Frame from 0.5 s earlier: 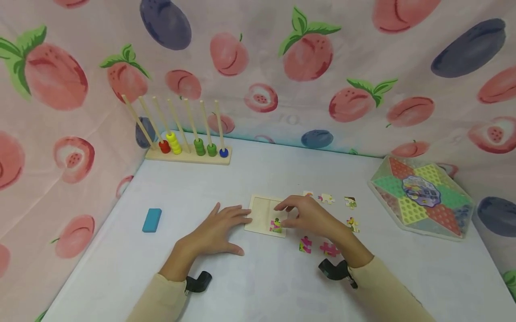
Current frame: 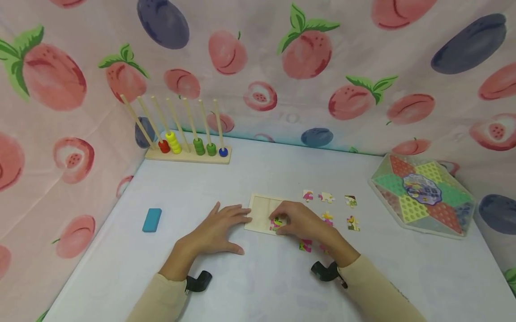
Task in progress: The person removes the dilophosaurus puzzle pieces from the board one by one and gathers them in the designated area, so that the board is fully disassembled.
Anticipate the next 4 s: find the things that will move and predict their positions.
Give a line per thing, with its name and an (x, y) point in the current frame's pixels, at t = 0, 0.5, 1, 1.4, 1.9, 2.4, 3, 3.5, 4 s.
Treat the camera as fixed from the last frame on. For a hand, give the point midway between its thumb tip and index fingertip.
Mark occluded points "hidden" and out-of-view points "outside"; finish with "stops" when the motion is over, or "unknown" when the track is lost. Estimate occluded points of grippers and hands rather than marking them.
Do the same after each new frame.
pink and green jigsaw puzzle piece: (277, 224) (277, 225) (277, 224) (278, 222) (276, 222) (296, 207) (345, 228) (356, 248) (357, 253)
right hand: (274, 226) (274, 226) (275, 225) (274, 226) (273, 224) (296, 210) (344, 226) (355, 245) (357, 249)

